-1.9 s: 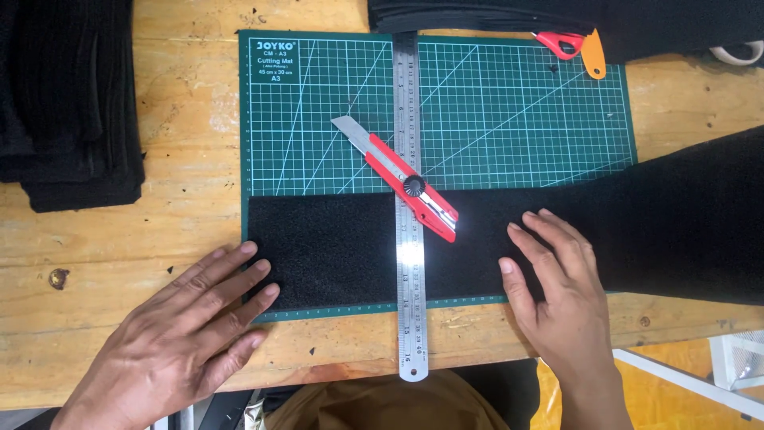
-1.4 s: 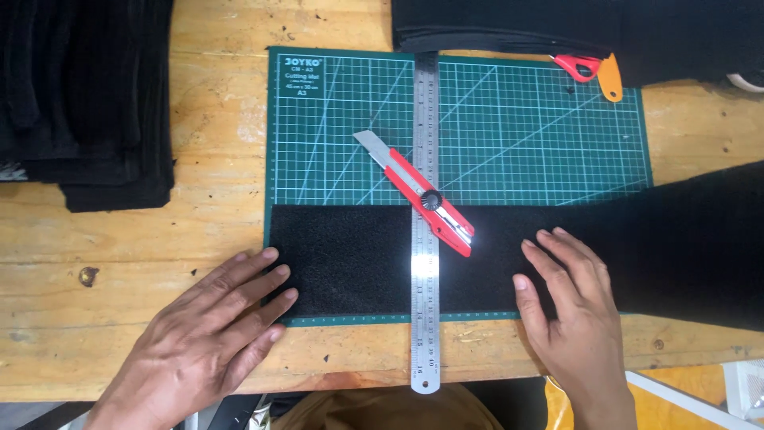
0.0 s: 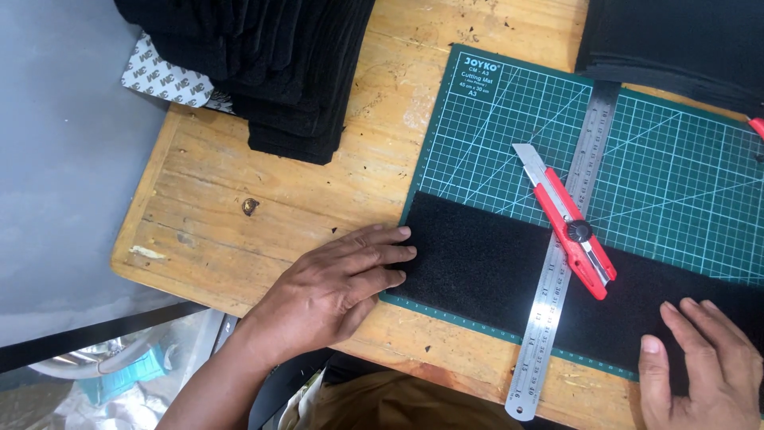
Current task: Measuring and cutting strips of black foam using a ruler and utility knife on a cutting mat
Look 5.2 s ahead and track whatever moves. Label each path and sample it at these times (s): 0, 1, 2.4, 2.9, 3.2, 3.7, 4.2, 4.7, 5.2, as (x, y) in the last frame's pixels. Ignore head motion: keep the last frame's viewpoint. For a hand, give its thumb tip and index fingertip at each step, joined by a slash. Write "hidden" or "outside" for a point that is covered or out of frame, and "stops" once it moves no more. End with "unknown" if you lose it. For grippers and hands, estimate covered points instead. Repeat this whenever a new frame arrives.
left hand: (389, 285)/(407, 280) (409, 295)/(409, 290) (406, 292)/(414, 271) (405, 292)/(414, 270) (408, 294)/(416, 270) (405, 290)/(415, 266) (406, 289)/(416, 266) (405, 277)/(428, 268) (392, 278)/(417, 269)

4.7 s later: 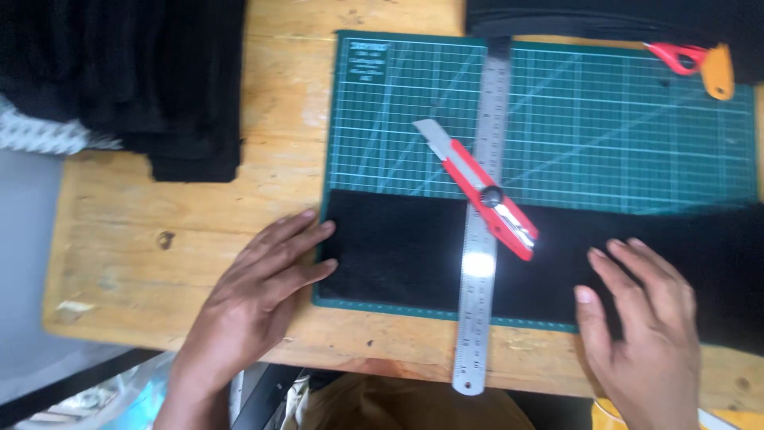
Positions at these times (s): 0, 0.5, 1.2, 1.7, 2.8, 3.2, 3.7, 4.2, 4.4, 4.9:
left hand: (315, 282)/(336, 268) (299, 286)/(326, 271) (317, 293)/(322, 270) (313, 291)/(322, 269) (301, 280)/(316, 271) (302, 280)/(317, 271) (302, 282)/(318, 268) (308, 280)/(329, 268) (311, 280)/(331, 268) (305, 275)/(332, 271)

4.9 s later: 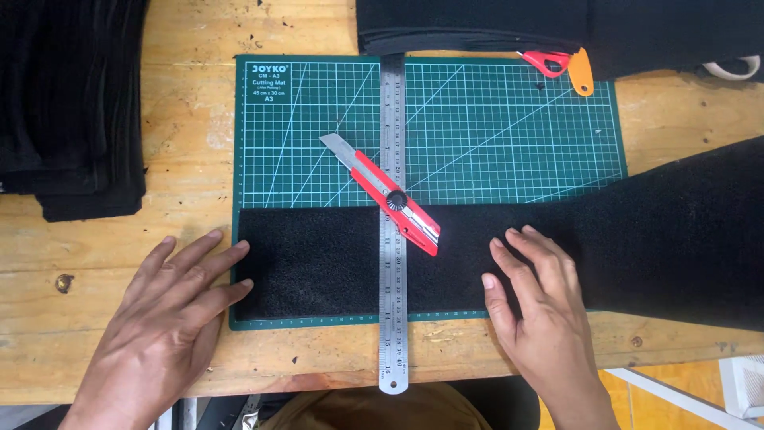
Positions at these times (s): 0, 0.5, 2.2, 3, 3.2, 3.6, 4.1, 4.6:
red utility knife: (383, 192) (383, 192) (383, 192) (383, 192) (383, 192) (383, 192) (431, 183) (402, 181)
steel ruler: (393, 223) (393, 223) (435, 227) (450, 231) (449, 227) (459, 226) (472, 229) (472, 229)
left hand: (221, 300)/(249, 292) (224, 300)/(250, 290) (442, 393)/(452, 372) (481, 370)/(452, 289) (476, 349)/(452, 271) (482, 350)/(466, 274) (449, 246)/(482, 207) (392, 204)/(441, 175)
right hand: (486, 281)/(492, 245) (493, 281)/(474, 242) (491, 286)/(478, 243) (492, 283)/(497, 243) (492, 282)/(501, 249) stops

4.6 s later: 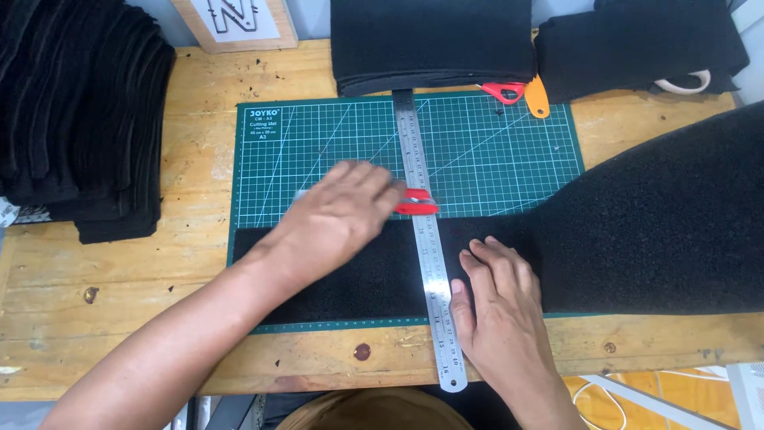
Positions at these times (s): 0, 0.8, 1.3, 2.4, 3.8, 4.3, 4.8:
red utility knife: (380, 201) (331, 186) stops
left hand: (362, 219)/(405, 192) (442, 291)/(431, 220) (446, 311)/(437, 235) (448, 313)/(439, 226) (441, 315)/(430, 226) (447, 314)/(431, 224) (448, 312)/(435, 223)

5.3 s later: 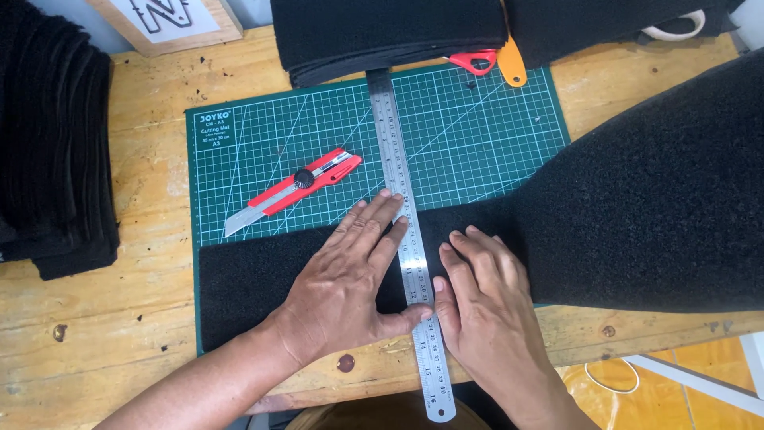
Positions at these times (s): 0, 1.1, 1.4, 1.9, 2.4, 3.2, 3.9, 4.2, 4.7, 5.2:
red utility knife: (294, 189) (294, 189) (294, 189) (294, 189) (294, 189) (286, 180) (447, 268) (439, 268) (434, 268) (432, 265)
left hand: (429, 314)/(406, 219) (430, 314)/(406, 217) (428, 314)/(407, 215) (427, 316)/(406, 213) (425, 318)/(407, 214) (416, 323)/(400, 260) (426, 313)/(404, 216) stops
right hand: (438, 282)/(441, 249) (456, 284)/(442, 250) (456, 283)/(442, 250) (455, 290)/(441, 250) (429, 269)/(421, 234) (298, 193)/(295, 188) (434, 309)/(452, 239) (425, 304)/(442, 237) (422, 304)/(438, 234) (421, 302)/(436, 234)

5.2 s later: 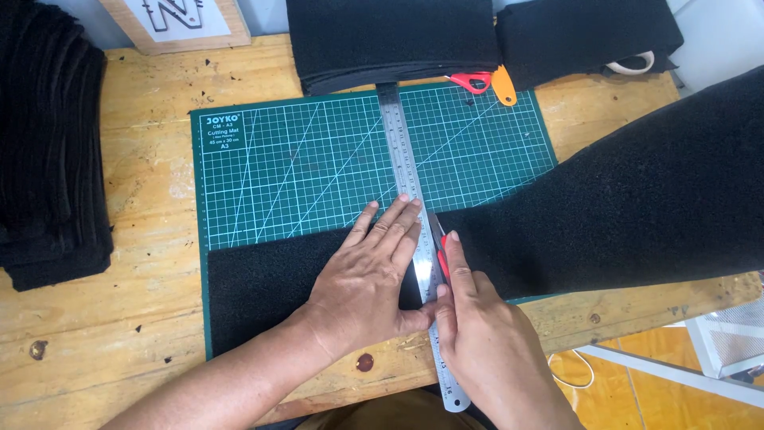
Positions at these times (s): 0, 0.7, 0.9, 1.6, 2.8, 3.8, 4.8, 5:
red utility knife: (448, 265) (443, 266) (445, 274) (454, 318) (473, 377) (445, 268) (456, 327) (460, 343)
right hand: (440, 299)/(451, 236) (438, 312)/(447, 239) (437, 318)/(448, 249) (450, 363)/(458, 298) (477, 410)/(484, 350) (441, 303)/(452, 239) (453, 371)/(460, 309) (455, 384)/(466, 326)

